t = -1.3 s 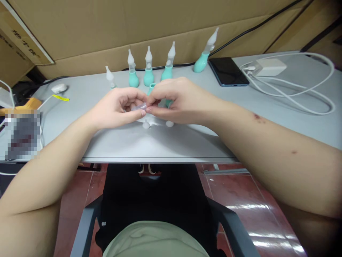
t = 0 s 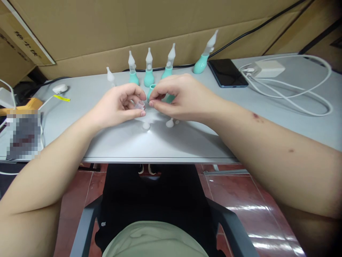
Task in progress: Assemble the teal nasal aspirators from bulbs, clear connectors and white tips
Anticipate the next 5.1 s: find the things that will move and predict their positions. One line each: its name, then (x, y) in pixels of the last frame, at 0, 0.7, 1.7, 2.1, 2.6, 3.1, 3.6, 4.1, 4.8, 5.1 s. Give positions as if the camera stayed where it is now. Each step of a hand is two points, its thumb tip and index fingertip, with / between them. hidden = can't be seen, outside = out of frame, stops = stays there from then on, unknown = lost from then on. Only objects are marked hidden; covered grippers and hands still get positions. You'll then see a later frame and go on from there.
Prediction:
clear plastic connector: (139, 105) (138, 103) (139, 96) (139, 94) (140, 93) (140, 92) (138, 89) (137, 87) stops
teal aspirator bulb: (151, 92) (152, 96) (149, 105) (148, 107) (149, 104) (152, 101) (156, 97) (157, 95) stops
left hand: (142, 115)/(143, 103) (140, 112)/(144, 105) (146, 107)/(148, 91) (154, 103)/(147, 93) (151, 103)/(146, 90) (147, 104)/(145, 88) (149, 100)/(143, 85) (147, 99)/(142, 84) stops
right hand: (152, 102)/(152, 107) (152, 94)/(146, 89) (152, 103)/(140, 92) (148, 106)/(142, 100) (152, 105)/(151, 96) (151, 105)/(146, 90) (153, 101)/(143, 86) (155, 95)/(145, 86) (146, 94)/(142, 90) (151, 88)/(145, 91)

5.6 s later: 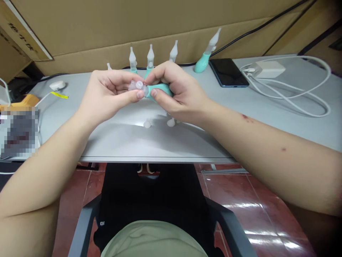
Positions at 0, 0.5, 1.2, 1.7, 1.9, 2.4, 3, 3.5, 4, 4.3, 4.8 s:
clear plastic connector: (138, 87) (138, 88) (138, 85) (137, 84) (137, 84) (138, 87) (140, 95) (141, 94) (141, 95) stops
teal aspirator bulb: (160, 91) (159, 91) (159, 91) (159, 92) (160, 89) (158, 93) (157, 97) (157, 97) (155, 101) stops
left hand: (151, 101)/(143, 85) (148, 98)/(144, 87) (150, 91)/(142, 86) (147, 90)/(143, 83) (150, 91)/(144, 82) (151, 96)/(143, 84) (147, 103)/(145, 100) (152, 101)/(148, 97) unknown
right hand: (148, 90)/(144, 88) (142, 91)/(146, 87) (137, 94)/(146, 87) (138, 92)/(145, 86) (144, 92)/(147, 86) (146, 98)/(147, 94) (150, 104)/(150, 98) (150, 103)/(148, 97) (146, 107)/(151, 102) (146, 105)/(149, 99) (143, 106)/(149, 100)

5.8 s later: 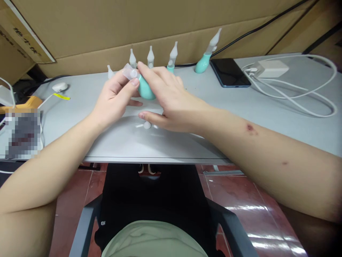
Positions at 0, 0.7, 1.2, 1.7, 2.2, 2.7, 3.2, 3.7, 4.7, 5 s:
clear plastic connector: (131, 73) (124, 74) (128, 78) (133, 84) (141, 99) (142, 101) (143, 104) (143, 105) (141, 109) (141, 109)
teal aspirator bulb: (146, 88) (125, 98) (126, 100) (128, 105) (130, 114) (130, 116) (130, 118) (130, 119) stops
white aspirator tip: (147, 125) (143, 123) (143, 124) (148, 118) (153, 93) (152, 94) (151, 94) (151, 96) (150, 102) (150, 102)
left hand: (142, 77)/(140, 82) (129, 83)/(127, 85) (134, 84)/(129, 91) (136, 93)/(133, 98) (140, 104)/(135, 111) (139, 107)/(134, 112) (140, 108)/(141, 113) (139, 111)/(139, 114) (135, 115)/(137, 118) (136, 116)/(137, 119)
right hand: (140, 109)/(129, 70) (143, 121)/(145, 123) (144, 124)/(142, 126) (145, 120)/(143, 121) (146, 99)/(152, 95) (146, 102)/(149, 92) (144, 101)/(149, 91) (143, 109)/(147, 98) (144, 112)/(147, 103) (143, 113)/(148, 103)

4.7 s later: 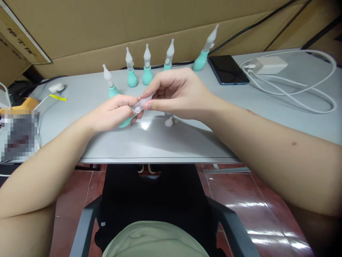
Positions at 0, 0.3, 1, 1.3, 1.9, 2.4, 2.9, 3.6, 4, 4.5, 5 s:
left hand: (131, 115)/(134, 118) (133, 116)/(134, 119) (135, 119)/(135, 121) (136, 122)/(135, 123) (137, 120)/(135, 123) (134, 118)/(134, 121) (134, 117)/(135, 121) (135, 118)/(136, 121) (137, 118)/(138, 120) (139, 119)/(138, 121) (140, 119)/(139, 121)
right hand: (138, 112)/(143, 103) (137, 113)/(144, 102) (136, 116)/(142, 108) (139, 117)/(142, 111) (140, 114)/(144, 109) (138, 112)/(144, 106) (136, 117)/(146, 105) (138, 115)/(148, 102) (137, 113)/(149, 101) (138, 116)/(150, 102) (138, 117)/(153, 102)

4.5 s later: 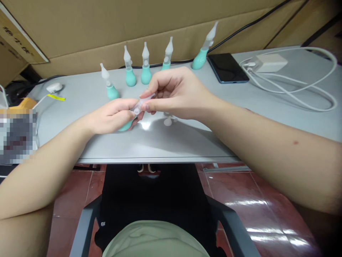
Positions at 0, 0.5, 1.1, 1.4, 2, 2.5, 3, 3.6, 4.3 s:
clear plastic connector: (136, 110) (137, 109) (138, 106) (137, 105) (132, 92) (130, 91) (130, 91) stops
teal aspirator bulb: (126, 125) (128, 124) (129, 121) (129, 121) (128, 111) (133, 107) (134, 102) (135, 95) (135, 95)
white aspirator tip: (144, 102) (146, 101) (146, 96) (143, 94) (135, 79) (128, 78) (128, 81) (132, 80) (132, 80)
left hand: (137, 119)/(136, 121) (138, 118)/(137, 121) (139, 114)/(136, 117) (144, 112)/(133, 117) (137, 93)/(137, 101) (134, 99)/(134, 93) (136, 98)/(131, 88) (135, 96)/(125, 62) (134, 124)/(127, 126)
right hand: (135, 115)/(147, 101) (135, 117)/(150, 101) (134, 108)/(140, 100) (135, 104)/(137, 98) (146, 80)/(140, 72) (146, 78)/(144, 81) (146, 78)/(142, 83) (153, 70)/(151, 75) (158, 95)/(154, 101)

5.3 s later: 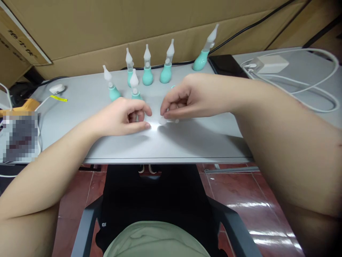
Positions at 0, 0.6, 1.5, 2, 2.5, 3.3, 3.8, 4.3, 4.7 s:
white aspirator tip: (162, 119) (149, 115) (151, 118) (151, 117) (157, 111) (156, 106) (158, 108) stops
left hand: (146, 127)/(148, 121) (149, 124)/(150, 119) (152, 128)/(150, 119) (153, 127)/(148, 118) (163, 119)/(146, 111) (165, 119)/(152, 101) (165, 121)/(154, 101) (166, 123)/(156, 100) (164, 117)/(157, 100)
right hand: (166, 115)/(165, 120) (164, 111)/(169, 112) (170, 119)/(172, 117) (184, 117)/(179, 122) (168, 110)/(169, 112) (157, 113)/(160, 109) (154, 117)/(164, 109) (157, 111)/(167, 108) (153, 116)/(163, 109)

